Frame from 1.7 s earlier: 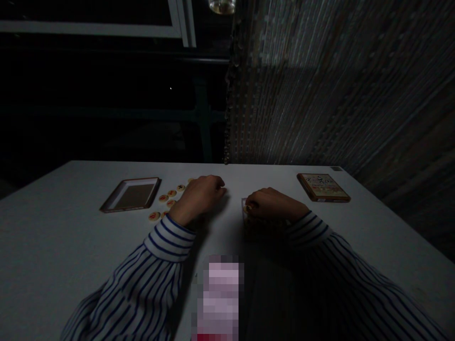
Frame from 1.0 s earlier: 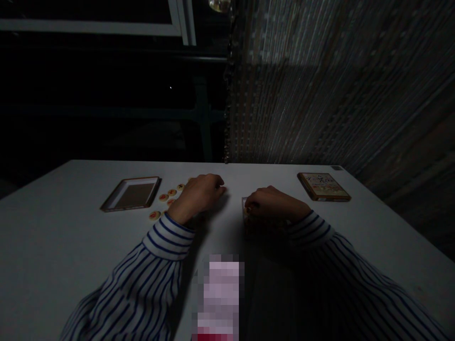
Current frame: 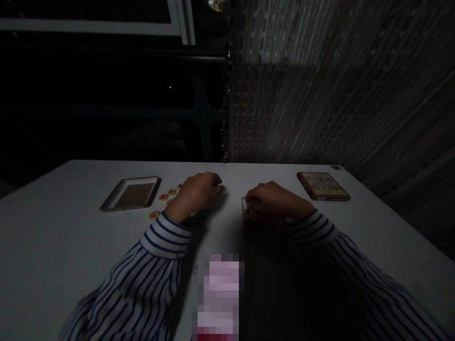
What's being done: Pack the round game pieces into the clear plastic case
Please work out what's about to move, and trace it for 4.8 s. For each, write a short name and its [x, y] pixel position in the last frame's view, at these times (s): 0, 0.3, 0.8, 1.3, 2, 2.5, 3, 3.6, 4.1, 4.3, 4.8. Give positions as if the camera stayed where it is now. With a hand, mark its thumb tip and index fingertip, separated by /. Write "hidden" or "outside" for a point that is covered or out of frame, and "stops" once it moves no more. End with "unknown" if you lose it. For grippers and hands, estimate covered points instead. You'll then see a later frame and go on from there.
round wooden game piece with black character: hidden hidden hidden [207, 182] [207, 182] [208, 180] [208, 179] [214, 172] [225, 173] [228, 175] [233, 180]
left hand: [223, 186]/[220, 184] [219, 182]/[218, 182] [211, 177]/[213, 179] [198, 173]/[198, 172] [189, 178]/[187, 177] [188, 176]/[186, 172] [187, 176]/[186, 170] [199, 168]/[201, 165] [215, 168]/[218, 167] [220, 171]/[223, 171] [229, 178]/[234, 180]
right hand: [252, 204]/[248, 203] [254, 194]/[251, 195] [254, 190]/[250, 190] [247, 183]/[243, 180] [212, 176]/[211, 174] [206, 183]/[210, 181] [208, 182]/[210, 182] [213, 177]/[212, 170] [225, 178]/[223, 172] [228, 180]/[226, 174] [232, 185]/[233, 178]

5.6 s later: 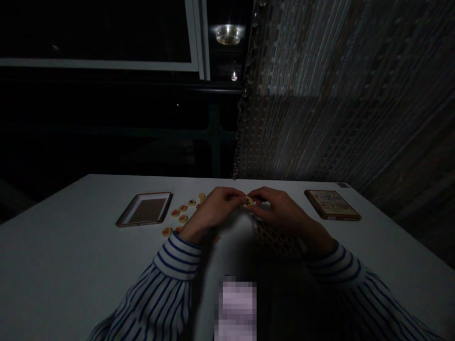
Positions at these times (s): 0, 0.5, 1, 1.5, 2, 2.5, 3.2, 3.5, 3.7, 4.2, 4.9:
round wooden game piece with black character: [248, 202] [251, 204] [251, 205] [250, 205] [253, 206] [254, 207] [259, 215] [259, 217] [259, 219] stops
right hand: [250, 207]/[247, 200] [251, 210]/[247, 202] [253, 211]/[249, 203] [254, 207]/[250, 204] [255, 211]/[250, 204] [256, 211]/[252, 204] [260, 218]/[261, 219] [261, 219]/[262, 220] [261, 220]/[263, 221] [259, 219]/[262, 220] [264, 220]/[263, 222]

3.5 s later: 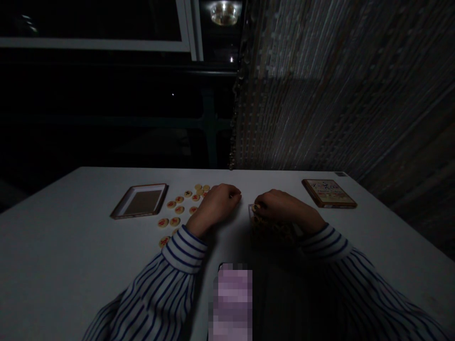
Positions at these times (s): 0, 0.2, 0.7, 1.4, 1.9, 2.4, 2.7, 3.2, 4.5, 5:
left hand: [241, 195]/[243, 197] [241, 195]/[243, 196] [241, 196]/[243, 198] [242, 197]/[243, 197] [242, 197]/[243, 197] [241, 197]/[242, 197] [241, 197]/[242, 196] [237, 193]/[238, 193] [211, 172]/[212, 171] unknown
right hand: [258, 208]/[259, 209] [259, 209]/[260, 210] [256, 208]/[259, 209] [261, 209]/[260, 211] [262, 210]/[261, 211] [262, 210]/[259, 212] [261, 211]/[259, 212] [264, 200]/[260, 198] [270, 182]/[263, 176] [271, 182]/[263, 179]

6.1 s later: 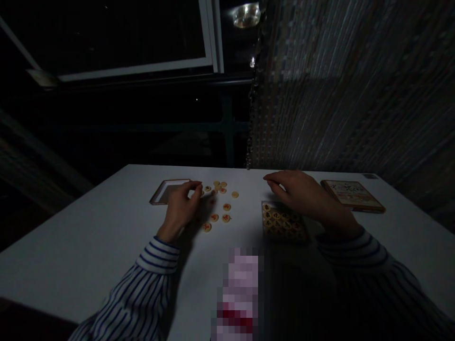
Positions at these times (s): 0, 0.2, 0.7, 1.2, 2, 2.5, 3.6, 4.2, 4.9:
round wooden game piece with black character: [208, 189] [208, 189] [208, 189] [208, 189] [208, 188] [203, 185] [206, 193] [213, 196] [233, 199]
left hand: [201, 187]/[201, 184] [198, 194]/[198, 189] [195, 198]/[194, 191] [195, 199]/[195, 192] [195, 199]/[196, 192] [190, 196]/[194, 191] [201, 195]/[205, 191] [208, 199]/[211, 195] [231, 199]/[232, 196]
right hand: [272, 184]/[265, 181] [271, 183]/[264, 178] [238, 181]/[234, 180] [211, 185]/[211, 184] [207, 189]/[208, 188] [203, 189]/[206, 186] [205, 198]/[202, 191] [227, 196]/[223, 187] [252, 198]/[245, 192]

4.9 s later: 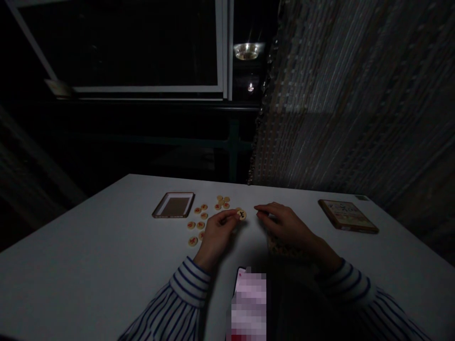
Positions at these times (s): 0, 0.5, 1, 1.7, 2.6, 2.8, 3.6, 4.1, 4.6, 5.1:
round wooden game piece with black character: [241, 215] [262, 216] [263, 222] [262, 222] [279, 213] [279, 217] [280, 223] stops
left hand: [240, 216]/[240, 212] [258, 217]/[260, 213] [261, 224]/[264, 218] [260, 223]/[262, 217] [257, 233]/[260, 226] [258, 233]/[260, 228] [258, 234]/[261, 229] stops
right hand: [261, 215]/[253, 209] [264, 221]/[258, 211] [265, 221]/[260, 220] [264, 229]/[259, 220] [282, 217]/[277, 210] [281, 221]/[278, 215] [281, 226]/[280, 225] [281, 226]/[283, 227] [283, 226]/[283, 228] [283, 227]/[285, 230]

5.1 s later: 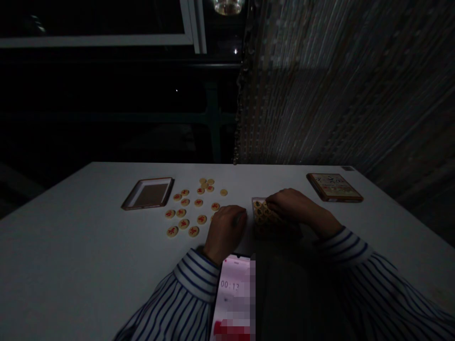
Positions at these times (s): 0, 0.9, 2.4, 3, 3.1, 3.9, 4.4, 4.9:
round wooden game piece with red character and plain back: [224, 192] [224, 192] [224, 192] [224, 192] [224, 192] [220, 185] [215, 180] [215, 180]
left hand: [244, 216]/[249, 212] [244, 216]/[248, 213] [207, 180]/[207, 177] [208, 180]/[208, 176] [205, 182]/[206, 178] [207, 182]/[211, 177] [213, 179]/[217, 181] [214, 177]/[215, 177]
right hand: [271, 205]/[272, 208] [270, 203]/[271, 206] [273, 189]/[268, 188] [237, 188]/[233, 184] [231, 192]/[227, 187] [220, 186]/[219, 187] [216, 178]/[213, 181] [217, 177]/[213, 179]

